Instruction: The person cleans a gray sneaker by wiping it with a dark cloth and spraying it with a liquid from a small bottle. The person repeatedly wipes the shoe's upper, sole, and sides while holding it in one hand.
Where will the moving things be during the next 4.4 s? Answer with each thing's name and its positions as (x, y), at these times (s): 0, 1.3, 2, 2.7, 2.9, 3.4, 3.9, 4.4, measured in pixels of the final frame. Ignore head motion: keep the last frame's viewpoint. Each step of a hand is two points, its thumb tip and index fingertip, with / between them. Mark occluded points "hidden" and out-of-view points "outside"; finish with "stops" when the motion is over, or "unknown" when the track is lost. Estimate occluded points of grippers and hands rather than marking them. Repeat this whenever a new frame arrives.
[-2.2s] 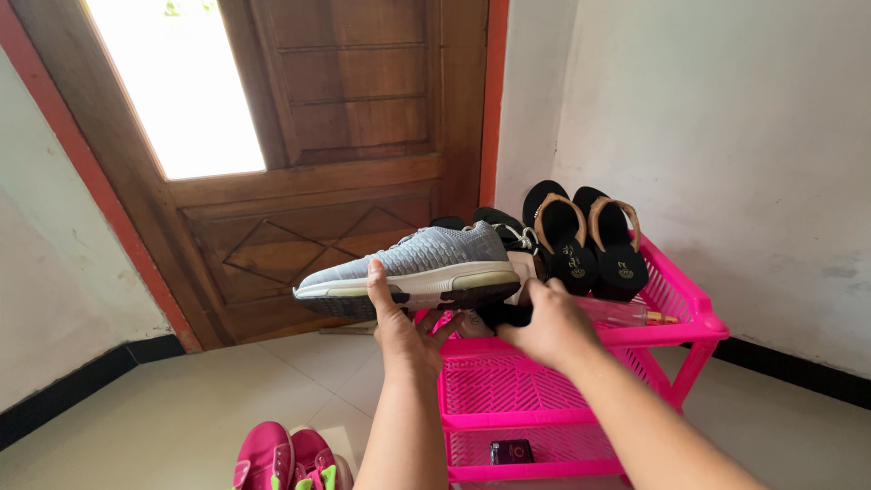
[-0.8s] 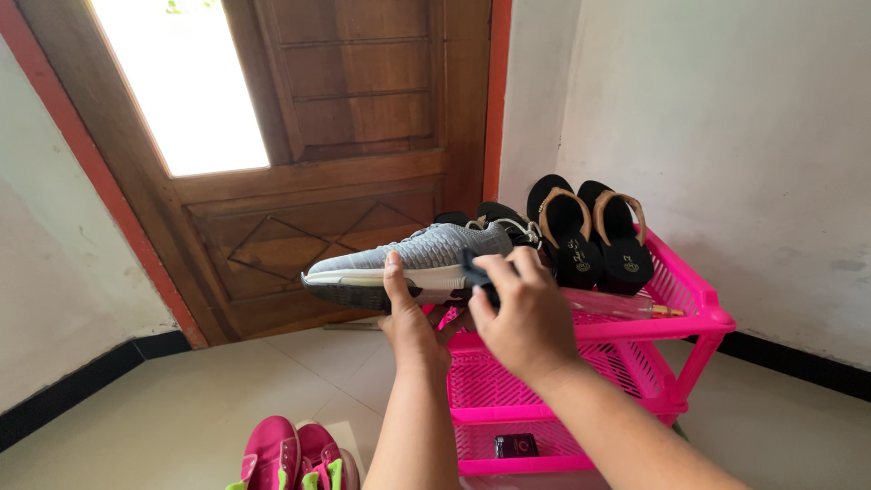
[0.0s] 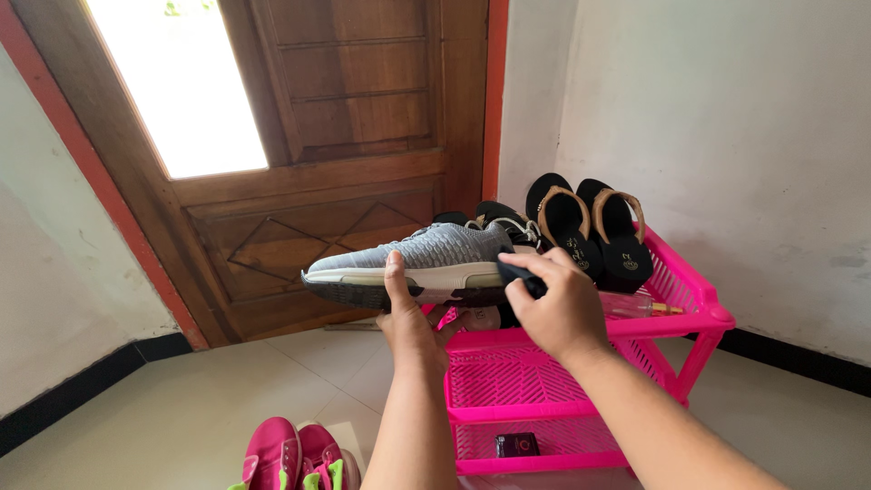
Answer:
dark cloth: (519, 275) (492, 279) (539, 281) (418, 285) (443, 283) (544, 279) (540, 286) (468, 285)
right hand: (516, 281)/(507, 258) (504, 287)/(492, 264) (532, 279)/(528, 280) (437, 313)/(423, 277) (471, 292)/(444, 277) (545, 284)/(541, 268) (542, 285)/(534, 271) (480, 304)/(464, 267)

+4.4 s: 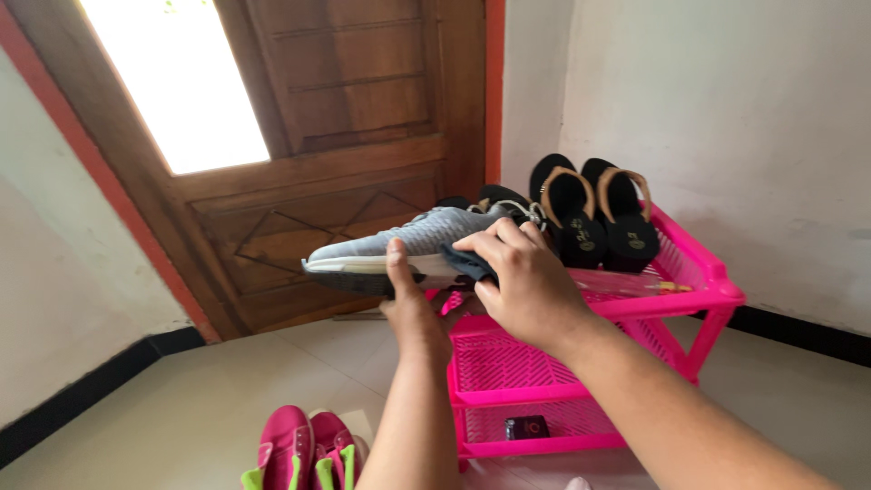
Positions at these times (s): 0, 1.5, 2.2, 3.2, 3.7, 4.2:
dark cloth: (470, 264) (468, 262) (409, 259) (514, 250) (523, 219) (418, 262)
left hand: (393, 245)/(415, 253) (343, 271)/(394, 251) (346, 273)/(389, 247) (346, 270)/(395, 257) (346, 273)/(390, 260) (342, 277)/(389, 247)
right hand: (482, 283)/(465, 246) (477, 273)/(451, 256) (428, 272)/(389, 251) (526, 258)/(502, 238) (534, 232)/(517, 207) (441, 275)/(407, 248)

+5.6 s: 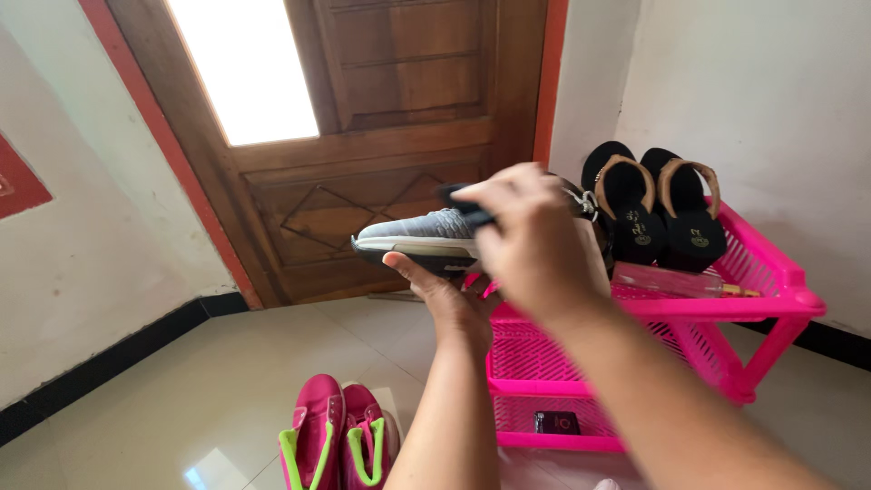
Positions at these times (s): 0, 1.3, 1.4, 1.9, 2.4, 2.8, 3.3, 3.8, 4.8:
dark cloth: (467, 207) (479, 257) (497, 260) (567, 249) (586, 231) (463, 258) (569, 240) (610, 269) (654, 290)
small clear spray bottle with gold nozzle: (679, 283) (679, 283) (679, 283) (679, 283) (679, 283) (679, 283) (679, 283) (679, 283) (746, 226)
left hand: (393, 270)/(427, 251) (414, 238)/(424, 248) (410, 238)/(426, 247) (411, 240)/(422, 253) (411, 239)/(419, 254) (405, 243)/(418, 246) (415, 240)/(422, 254) (405, 241)/(419, 252) (405, 242)/(416, 251)
right hand: (494, 225)/(465, 196) (501, 264)/(471, 234) (514, 264)/(485, 235) (563, 255)/(541, 231) (578, 236)/(562, 212) (449, 248)/(437, 228) (568, 243)/(545, 225) (605, 274)/(589, 251) (669, 296)/(683, 286)

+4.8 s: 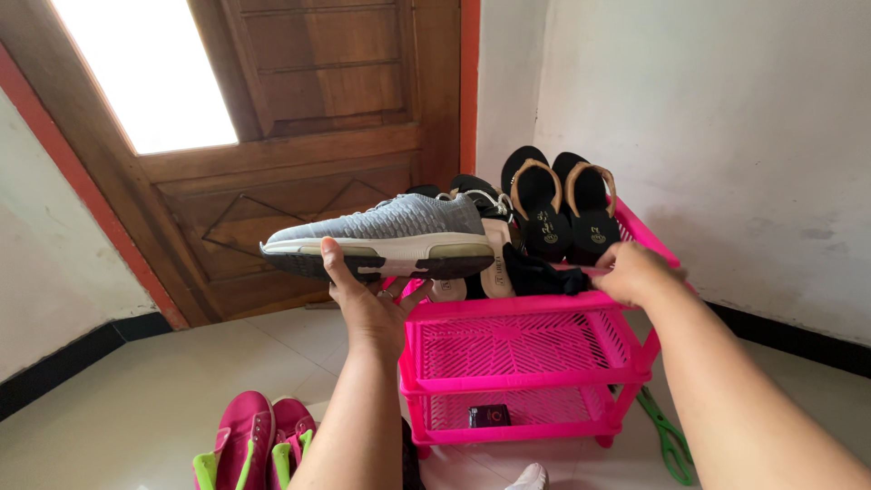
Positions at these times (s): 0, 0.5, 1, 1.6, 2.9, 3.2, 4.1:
small clear spray bottle with gold nozzle: (617, 215) (638, 182) (528, 291) (512, 275) (481, 283) (448, 288) (587, 269)
right hand: (588, 282)/(599, 272) (631, 155)/(651, 152) (498, 244)/(462, 222) (473, 242)/(472, 216) (445, 241)/(448, 209) (417, 242)/(422, 209) (535, 279)/(553, 257)

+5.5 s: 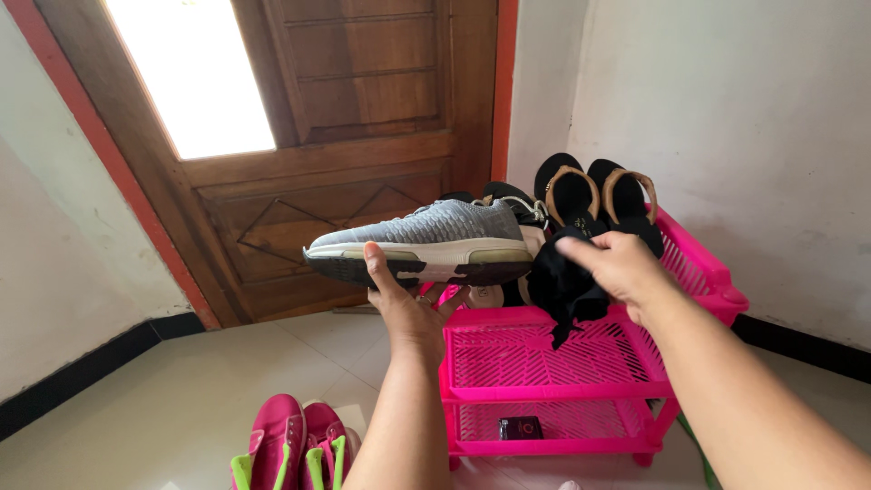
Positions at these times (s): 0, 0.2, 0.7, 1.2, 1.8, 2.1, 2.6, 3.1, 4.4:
dark cloth: (565, 283) (566, 283) (564, 288) (566, 222) (390, 243) (380, 258) (432, 263) (484, 257) (386, 257)
left hand: (372, 251)/(385, 268) (372, 253)/(383, 268) (372, 253)/(383, 267) (374, 252)/(384, 269) (373, 259)/(387, 264) (379, 263)/(393, 271) (380, 254)/(396, 262) (380, 251)/(393, 263) (385, 261)/(412, 252)
right hand: (565, 254)/(573, 253) (561, 278)/(563, 256) (562, 329)/(549, 274) (559, 225)/(574, 196) (411, 266)/(400, 225) (390, 286)/(382, 225) (467, 276)/(435, 237) (501, 268)/(482, 236) (399, 264)/(386, 233)

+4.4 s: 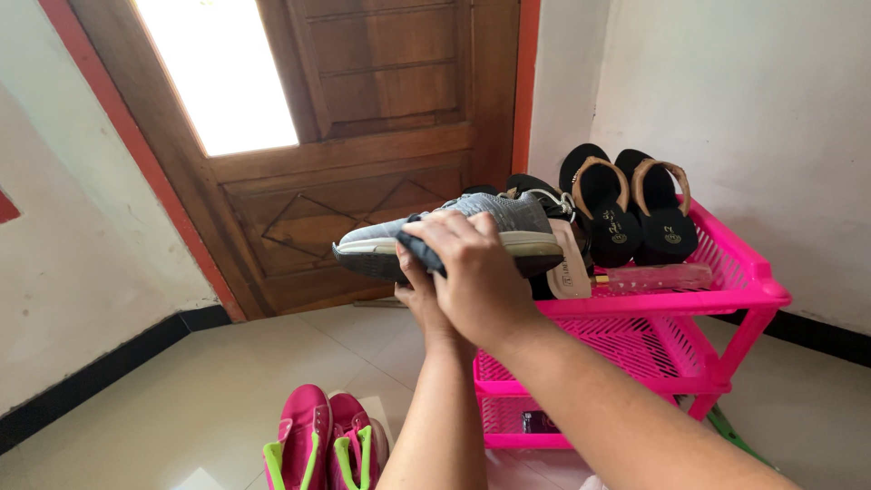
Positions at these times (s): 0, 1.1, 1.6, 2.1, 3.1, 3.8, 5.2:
dark cloth: (421, 248) (539, 234) (577, 259) (553, 244) (504, 253) (540, 249) (451, 254)
left hand: (405, 254)/(431, 245) (405, 246)/(413, 262) (404, 245)/(408, 264) (405, 247)/(408, 268) (406, 245)/(415, 257) stops
right hand: (423, 256)/(410, 225) (545, 250)/(529, 217) (572, 260)/(569, 246) (546, 249)/(549, 225) (509, 276)/(495, 238) (539, 259)/(532, 231) (464, 277)/(439, 234)

